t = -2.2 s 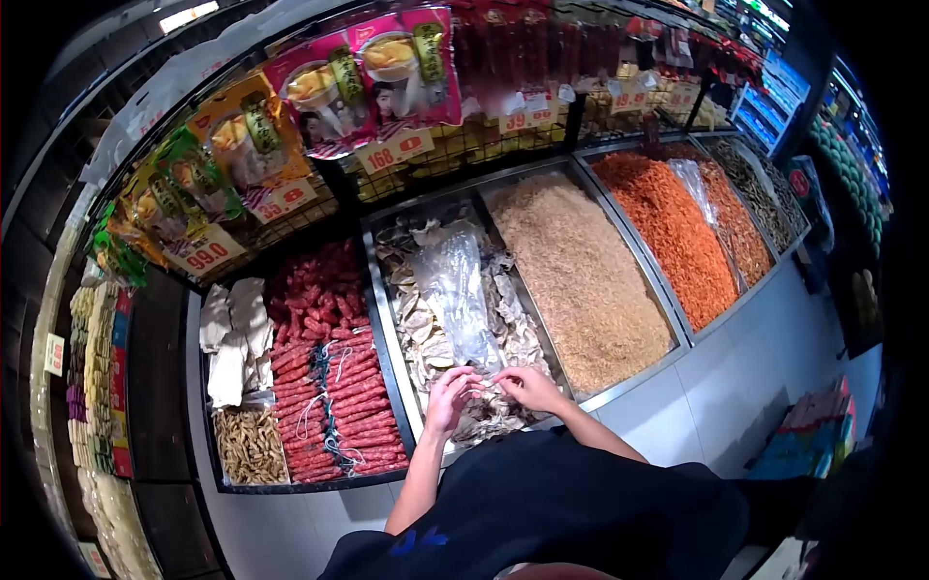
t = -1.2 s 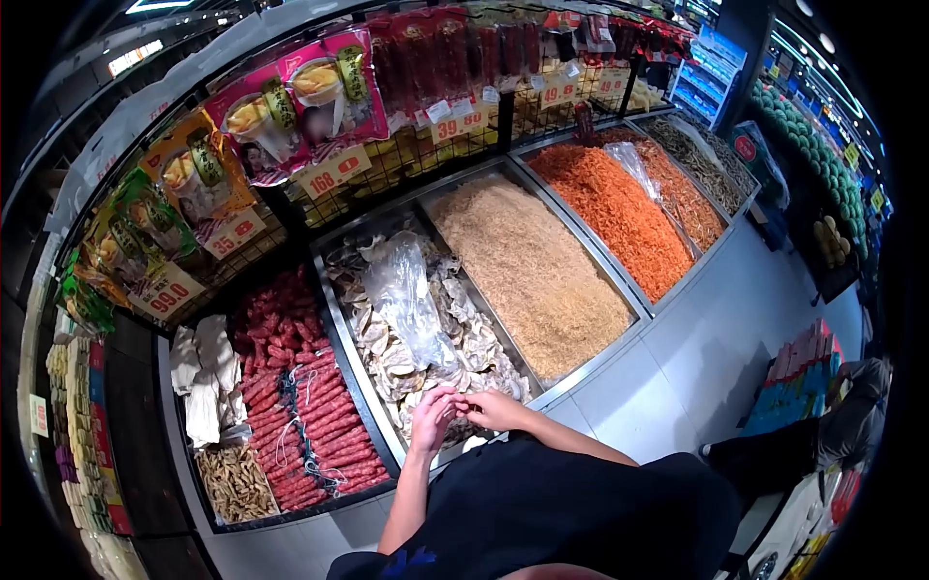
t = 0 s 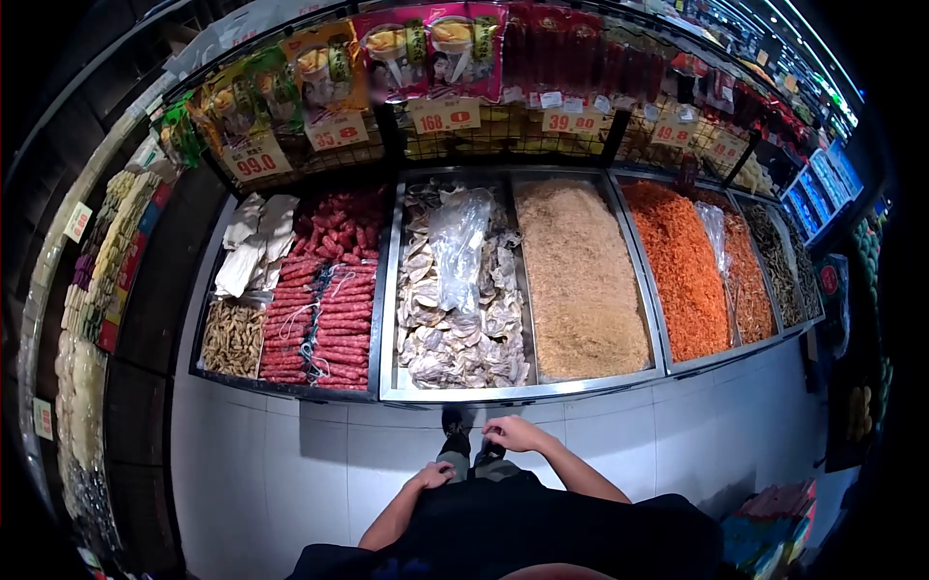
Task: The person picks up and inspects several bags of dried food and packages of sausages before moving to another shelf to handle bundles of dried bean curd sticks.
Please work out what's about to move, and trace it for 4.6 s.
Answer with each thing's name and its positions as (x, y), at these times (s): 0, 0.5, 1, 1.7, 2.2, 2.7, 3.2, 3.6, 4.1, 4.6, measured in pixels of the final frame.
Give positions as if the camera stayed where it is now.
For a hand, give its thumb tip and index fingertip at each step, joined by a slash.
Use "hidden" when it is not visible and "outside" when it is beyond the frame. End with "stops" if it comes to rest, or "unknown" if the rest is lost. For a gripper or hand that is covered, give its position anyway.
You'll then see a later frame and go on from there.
left hand: (455, 474)/(453, 467) (406, 497)/(404, 491) (359, 509)/(361, 501) (279, 505)/(285, 509) (217, 471)/(221, 473) (183, 436)/(187, 438) (159, 348)/(163, 350) (177, 338)/(182, 341) (180, 313)/(184, 315) (186, 305)/(190, 307)
right hand: (488, 437)/(484, 432) (425, 448)/(424, 442) (302, 488)/(303, 485) (228, 466)/(230, 467) (156, 406)/(157, 407) (161, 344)/(164, 345) (157, 305)/(159, 306) (167, 258)/(169, 256) (173, 178)/(190, 167) (187, 162)/(191, 158)

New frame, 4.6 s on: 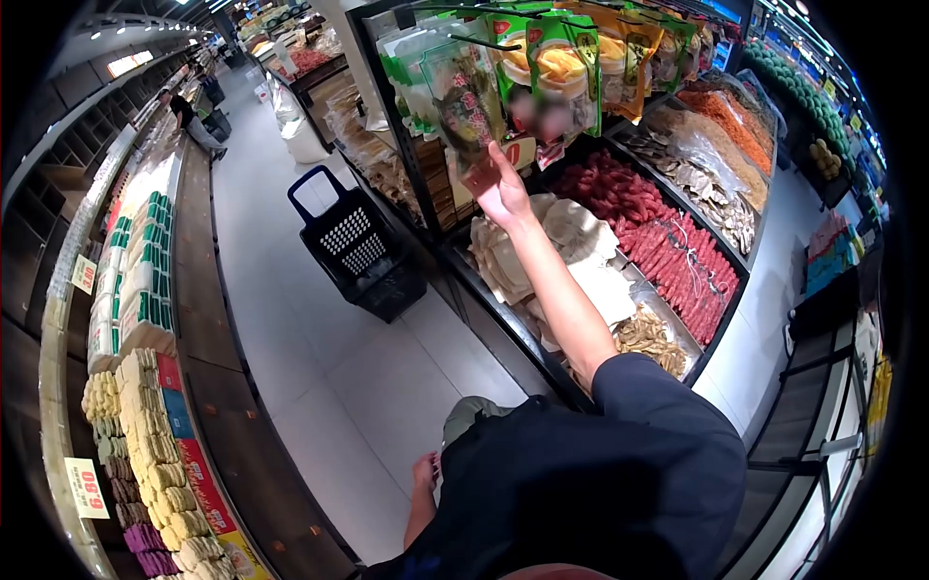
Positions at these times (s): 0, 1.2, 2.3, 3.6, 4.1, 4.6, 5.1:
clear pouch of pickled greens: (464, 104) (443, 120) (463, 384) (427, 361) (412, 377) stops
green and white pickled pepper pouch: (409, 75) (409, 75) (409, 75) (461, 373) (446, 397) (451, 411) (456, 408)
green and white pickled pepper pouch: hidden hidden hidden (433, 77) (433, 77) (433, 77) (561, 134)
left hand: (431, 456)/(435, 454) (447, 458)/(454, 457) (460, 402)/(464, 386) (472, 397)/(470, 378) (466, 408)/(457, 394) (478, 426)/(463, 409) (478, 424)/(465, 406)
right hand: (493, 150)/(485, 145) (470, 156)/(462, 149) (472, 304)/(463, 292) (502, 394)/(497, 377) (488, 402)/(497, 393) (456, 116)/(435, 121) (594, 176)/(558, 159)

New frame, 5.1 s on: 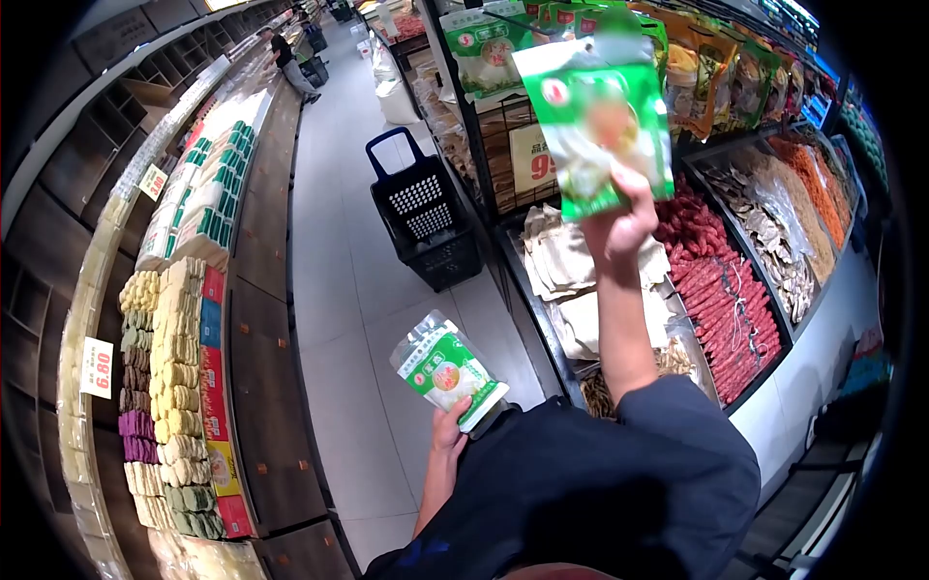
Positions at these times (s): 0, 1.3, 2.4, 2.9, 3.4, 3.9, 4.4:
clear pouch of pickled greens: (417, 335) (411, 339) (424, 340) (406, 350) (400, 364) (408, 354) (414, 332)
green and white pickled pepper pouch: (599, 125) (453, 378) (451, 383) hidden hidden hidden hidden
green and white pickled pepper pouch: (486, 52) (486, 52) (498, 343) (451, 385) (446, 406) (450, 395) hidden
green and white pickled pepper pouch: hidden hidden (487, 53) (487, 53) (487, 53) (607, 139) (470, 366)
left hand: (467, 400)/(463, 381) (457, 394)/(459, 381) (456, 396)/(466, 381) (450, 399)/(453, 382) (438, 420)/(451, 397) (447, 411)/(457, 389) (451, 401)/(467, 368)
right hand: (626, 174)/(593, 150) (511, 190)/(502, 186) (521, 352)/(513, 345) (485, 352)/(486, 348) (505, 86)/(494, 86) (631, 199)/(605, 163) (489, 386)/(490, 349)

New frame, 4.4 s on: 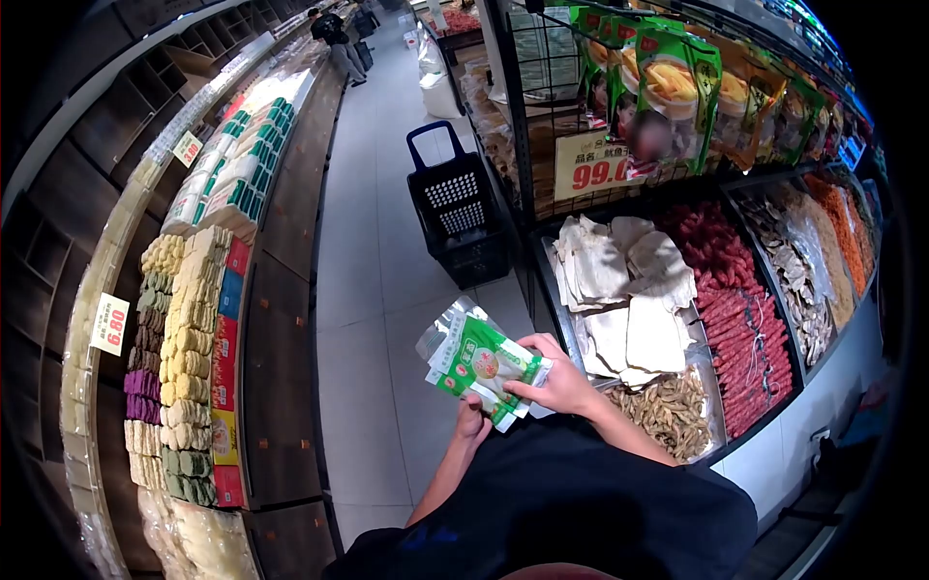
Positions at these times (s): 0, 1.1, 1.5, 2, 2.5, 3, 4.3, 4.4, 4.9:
clear pouch of pickled greens: (441, 328) (428, 345) (428, 348) (428, 347) (427, 347) (433, 346) (434, 336) stops
green and white pickled pepper pouch: hidden (468, 392) (471, 392) (470, 392) (470, 392) (473, 392) (630, 148) (631, 126) (615, 106)
green and white pickled pepper pouch: (493, 368) (514, 337) (648, 152) (637, 126) (583, 80) (559, 54) stops
left hand: (469, 401)/(488, 369) (464, 402)/(473, 383) (468, 408)/(477, 388) unknown
right hand: (511, 391)/(516, 354) (542, 353)/(535, 309) (670, 188)/(681, 147) (649, 149)/(659, 115) (580, 90)/(586, 67) (516, 243)/(508, 221) (653, 184)/(664, 158) (658, 158)/(667, 134) (643, 126)/(680, 99)

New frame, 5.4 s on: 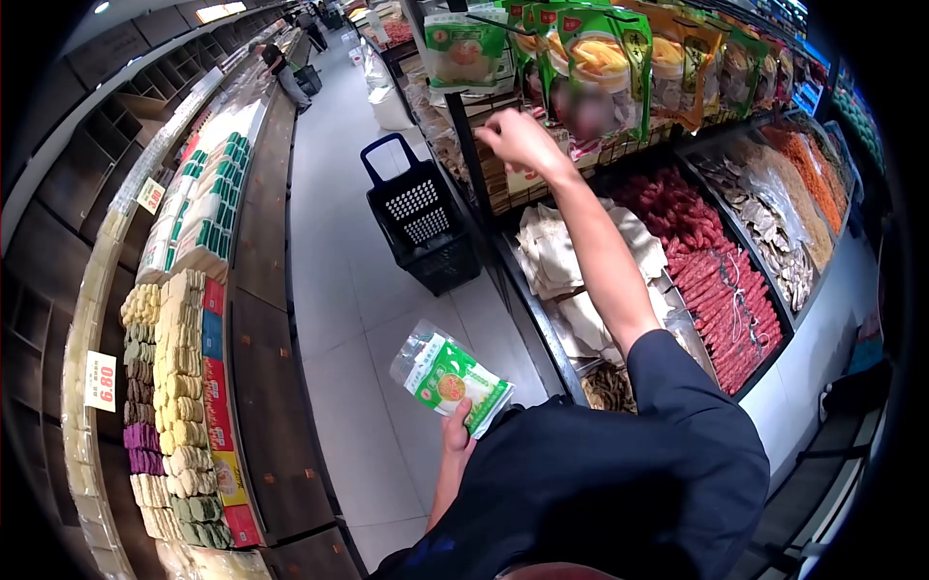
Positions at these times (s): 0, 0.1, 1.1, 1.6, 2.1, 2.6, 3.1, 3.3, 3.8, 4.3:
clear pouch of pickled greens: (411, 347) (410, 347) (416, 341) (415, 341) (414, 342) (412, 340) (457, 363) stops
green and white pickled pepper pouch: hidden hidden (467, 379) (465, 379) (465, 379) (457, 375) (506, 251) (562, 125) (521, 88) (537, 88)
green and white pickled pepper pouch: (459, 386) (458, 384) (491, 252) (543, 99) (482, 64) (455, 58) stops
right hand: (478, 138)/(482, 124) (467, 184)/(466, 171) (533, 277)/(515, 240) (568, 127)/(573, 77) (492, 80)/(498, 39) (478, 382)/(451, 330) (527, 297)/(516, 236) (563, 178)/(584, 102) (531, 123)/(543, 70) (543, 124)/(552, 69)

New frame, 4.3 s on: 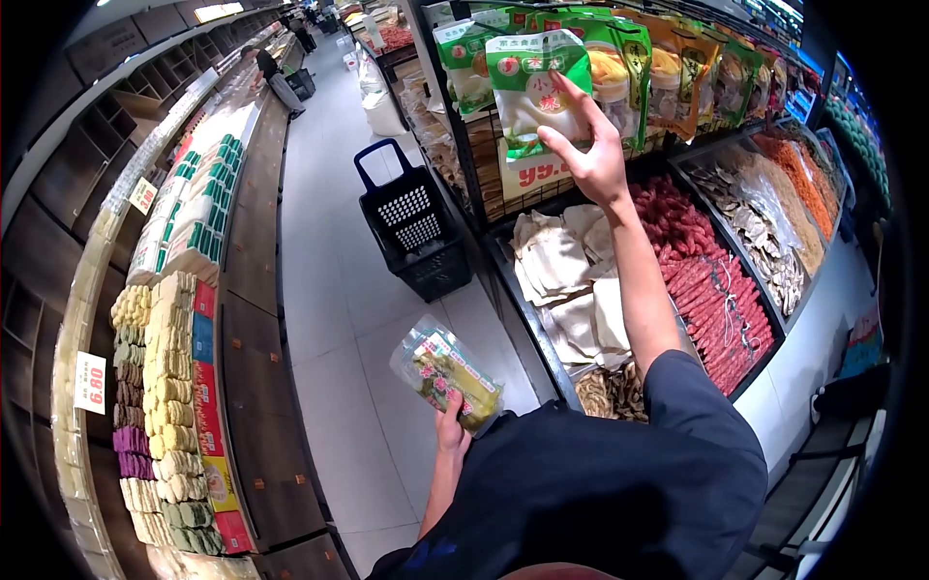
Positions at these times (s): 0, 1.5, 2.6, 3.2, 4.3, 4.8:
clear pouch of pickled greens: (449, 373) (465, 330) (547, 107) (490, 78) (494, 85) (494, 85)
green and white pickled pepper pouch: (543, 96) (468, 72) (468, 72) hidden hidden hidden
bright green bamboo shoot bag: (617, 78) (617, 78) (617, 78) (617, 78) (690, 130) (453, 343)
left hand: (455, 395)/(456, 379) (478, 383)/(477, 361) (479, 391)/(484, 370) (476, 389)/(482, 369) (486, 387)/(493, 372) (446, 368)/(447, 351)
right hand: (546, 132)/(556, 78) (505, 366)/(484, 312) (549, 178)/(563, 117) (485, 133)/(499, 83) (711, 210)/(699, 181) (505, 366)/(497, 350)

